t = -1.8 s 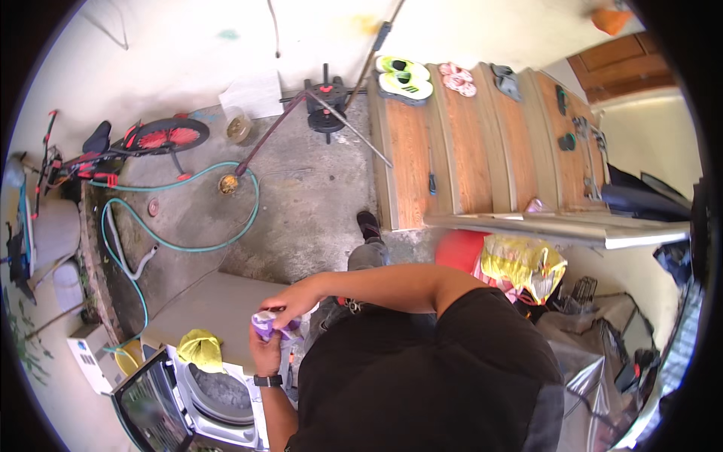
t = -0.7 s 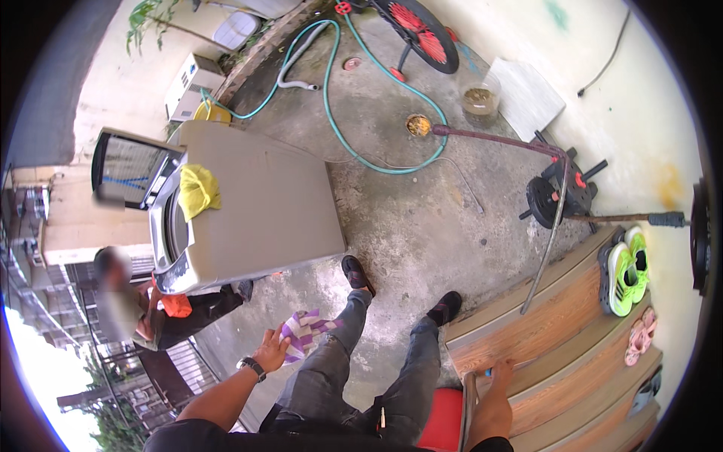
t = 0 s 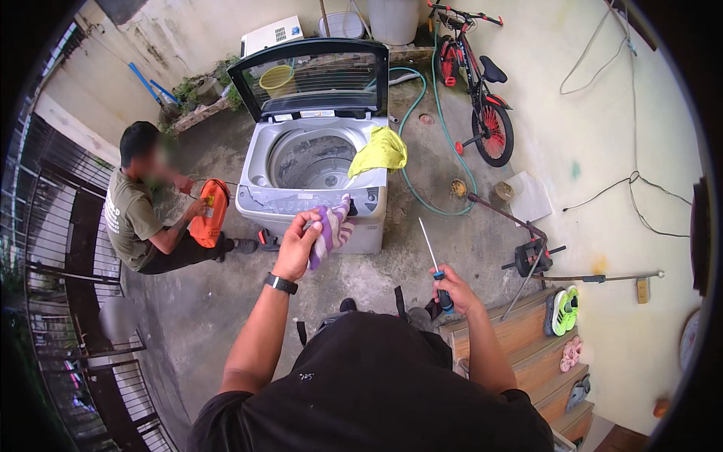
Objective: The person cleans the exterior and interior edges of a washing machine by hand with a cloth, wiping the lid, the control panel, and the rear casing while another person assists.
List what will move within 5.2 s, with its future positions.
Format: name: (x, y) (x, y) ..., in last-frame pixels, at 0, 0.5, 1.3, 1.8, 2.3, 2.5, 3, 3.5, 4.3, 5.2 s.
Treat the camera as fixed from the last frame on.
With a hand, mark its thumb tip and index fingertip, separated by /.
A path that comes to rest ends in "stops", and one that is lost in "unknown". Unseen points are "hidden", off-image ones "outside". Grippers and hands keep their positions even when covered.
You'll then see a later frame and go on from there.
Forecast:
purple and white striped cloth: (330, 228) (303, 169) (291, 149) (288, 163) (303, 158) (310, 158) (335, 139) (329, 137) (306, 155) (320, 144)
screwdriver with blue and black handle: (436, 269) (349, 221) (338, 194) (315, 175) (319, 165) (323, 178) (332, 169) (317, 170) hidden hidden
glass washing machine lid: (314, 79) (314, 79) (314, 79) (314, 79) (314, 79) (314, 79) (314, 79) (321, 86) (320, 128) (306, 110)
left hand: (319, 225)/(319, 217) (281, 150)/(287, 145) (285, 146)/(297, 129) (285, 142)/(297, 142) (302, 153)/(311, 156) (311, 150)/(314, 159) (335, 137)/(332, 140) (324, 136)/(321, 143) (305, 155)/(302, 163) (319, 148)/(314, 153)
right hand: (437, 284)/(432, 273) (350, 229)/(344, 218) (330, 194)/(333, 187) (309, 179)/(313, 176) (314, 165)/(315, 156) (319, 161)/(321, 154) (330, 151)/(331, 146) (319, 147)/(316, 142) (310, 148)/(312, 155) (319, 142)/(317, 151)

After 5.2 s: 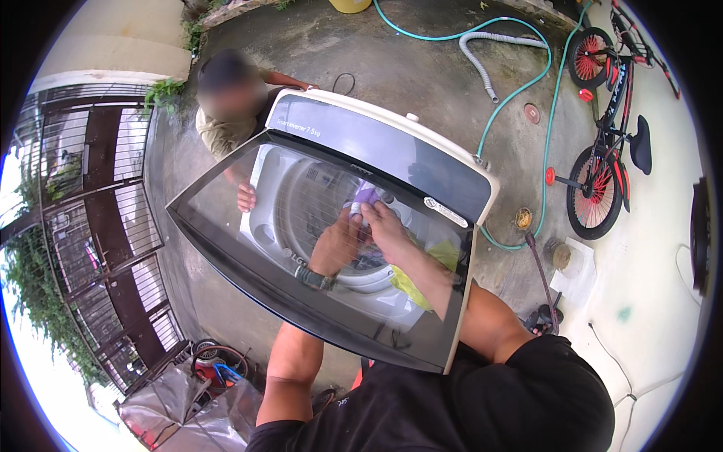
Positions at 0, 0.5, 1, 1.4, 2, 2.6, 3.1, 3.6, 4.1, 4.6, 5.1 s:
purple and white striped cloth: (364, 200) (368, 204) (360, 196) (346, 189) (328, 186) (329, 187) (383, 208) (378, 208) (388, 226) (402, 233) (385, 216)
glass washing machine lid: (333, 249) (342, 221) (342, 214) (338, 220) (330, 225) (342, 235) (343, 251) (342, 249) (375, 263) (397, 282) (360, 261)
left hand: (358, 221)/(352, 208) (357, 214)/(354, 217) (353, 210)/(348, 209) (347, 203)/(345, 204) (325, 192)/(321, 199) (332, 200)/(325, 205) (386, 230)/(376, 230) (382, 225)/(375, 226) (389, 232)/(383, 249) (405, 237)/(398, 252) (383, 223)/(371, 226)
right hand: (363, 204)/(358, 207) (361, 200)/(362, 212) (355, 189)/(351, 203) (345, 182)/(345, 196) (326, 174)/(323, 188) (330, 177)/(326, 193) (384, 203)/(380, 213) (383, 203)/(378, 210) (394, 263)/(400, 234) (411, 266)/(415, 244) (387, 248)/(395, 226)

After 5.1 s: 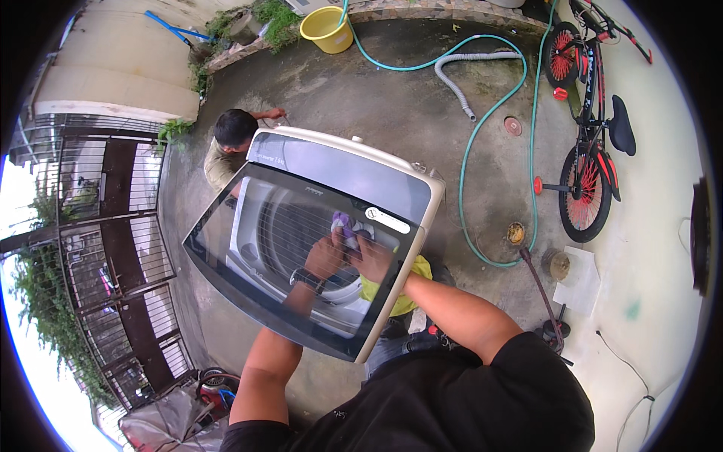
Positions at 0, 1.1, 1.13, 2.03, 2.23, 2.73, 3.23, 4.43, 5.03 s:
purple and white striped cloth: (347, 228) (345, 223) (345, 222) (341, 226) (341, 227) (338, 230) (346, 230) (326, 220) (302, 211)
glass washing machine lid: (303, 258) (290, 230) (289, 228) (292, 206) (295, 205) (299, 221) (295, 216) (295, 216) (292, 222)
left hand: (343, 233)/(338, 240) (341, 230)/(343, 247) (341, 230)/(345, 248) (334, 236)/(337, 249) (335, 233)/(336, 253) (334, 237)/(336, 249) (344, 241)/(349, 244) (327, 231)/(339, 236) (299, 223)/(304, 230)
right hand: (350, 258)/(357, 237) (355, 230)/(349, 238) (355, 228)/(350, 237) (347, 236)/(344, 247) (347, 240)/(344, 251) (338, 230)/(344, 234) (345, 229)/(344, 239) (323, 213)/(325, 224) (299, 203)/(297, 216)

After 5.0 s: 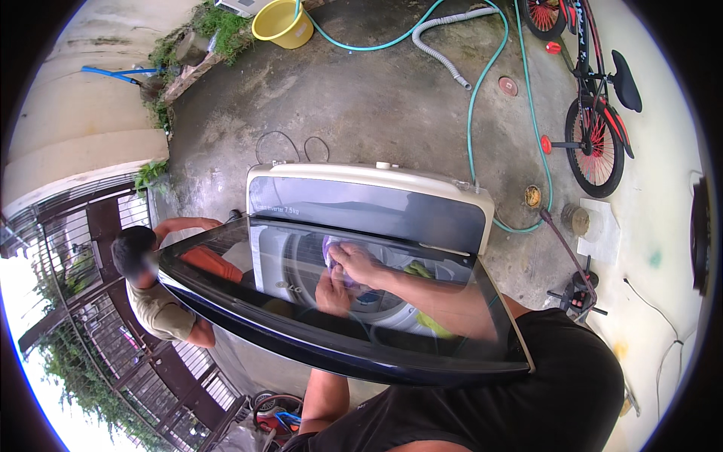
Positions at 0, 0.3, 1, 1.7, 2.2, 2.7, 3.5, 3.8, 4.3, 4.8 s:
purple and white striped cloth: (333, 253) (317, 247) (314, 248) (327, 251) (334, 267) (350, 274) (400, 386) (469, 401) (430, 425) (300, 422)
screwdriver with blue and black handle: hidden hidden hidden hidden hidden (372, 326) (399, 404) (420, 409) (453, 415) (367, 433)
glass washing machine lid: (348, 299) (349, 300) (349, 299) (347, 289) (351, 297) (328, 213) stops
left hand: (334, 267)/(339, 270) (323, 261)/(320, 264) (320, 258)/(330, 258) (333, 265)/(344, 258) (353, 289)/(366, 278) (354, 306)/(367, 295) (413, 417)/(411, 392) (451, 429)/(462, 406) (429, 450)/(429, 437) (299, 428)/(294, 415)
right hand: (328, 247)/(329, 260) (316, 244)/(312, 253) (312, 239)/(312, 254) (324, 244)/(326, 253) (338, 279)/(341, 278) (345, 306)/(348, 291) (410, 408)/(410, 384) (454, 421)/(473, 381) (447, 423)/(456, 406) (375, 442)/(364, 428)

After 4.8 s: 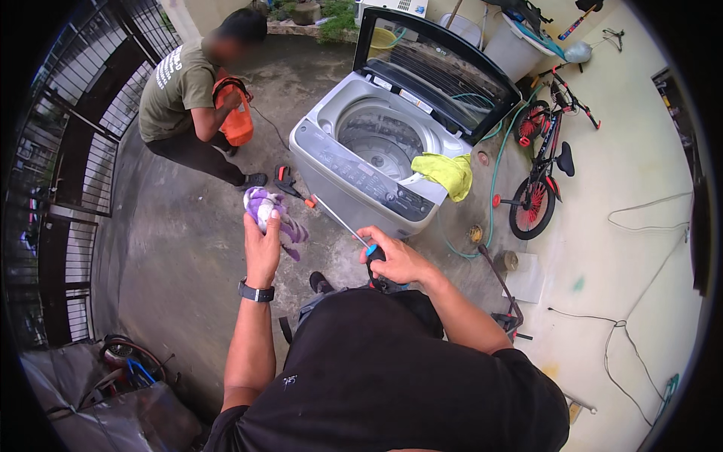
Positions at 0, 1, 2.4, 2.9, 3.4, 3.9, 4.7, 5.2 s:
purple and white striped cloth: (271, 215) hidden (374, 131) (383, 114) (386, 111) (387, 110) (348, 103) (377, 116)
screwdriver with blue and black handle: (364, 243) (358, 179) (398, 134) (391, 132) (391, 134) (379, 137) (351, 127) (374, 133)
left hand: (273, 210)/(266, 207) (204, 338)/(200, 340) (368, 131)/(374, 122) (382, 112)/(385, 103) (384, 112)/(390, 103) (379, 106)/(387, 107) (334, 96)/(351, 103) (367, 105)/(379, 113)
right hand: (368, 266)/(359, 240) (360, 189)/(361, 189) (392, 121)/(399, 123) (388, 123)/(398, 114) (389, 119)/(396, 113) (383, 121)/(396, 103) (354, 117)/(357, 97) (374, 119)/(383, 109)

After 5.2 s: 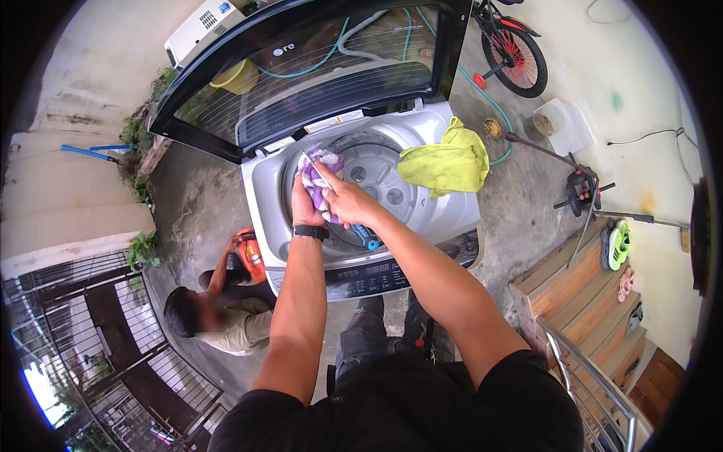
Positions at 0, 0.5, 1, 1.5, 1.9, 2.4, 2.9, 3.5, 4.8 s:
purple and white striped cloth: (322, 176) (291, 254) (249, 301) (257, 329) (303, 302) (512, 265) (543, 297) (552, 301) hidden
screwdriver with blue and black handle: (341, 203) (298, 269) (261, 329) (274, 356) (308, 333) (486, 295) (537, 306) (546, 310) hidden
yellow-green cloth: (447, 162) (447, 162) (447, 162) (438, 159) (515, 179) (508, 336) (487, 381) (489, 394) (490, 280)
left hand: (300, 171)/(319, 164) (269, 259)/(294, 246) (210, 299)/(228, 283) (222, 324)/(241, 316) (254, 295)/(282, 280) (513, 229)/(524, 246) (549, 279)/(549, 291) (552, 310)/(550, 290) unknown
right hand: (326, 192)/(319, 164) (299, 293)/(284, 260) (342, 271)/(339, 228) (446, 168)/(457, 143) (534, 191)/(529, 188) (530, 335)/(521, 331) (500, 379)/(492, 382) (498, 397)/(491, 400) (529, 274)/(502, 264)

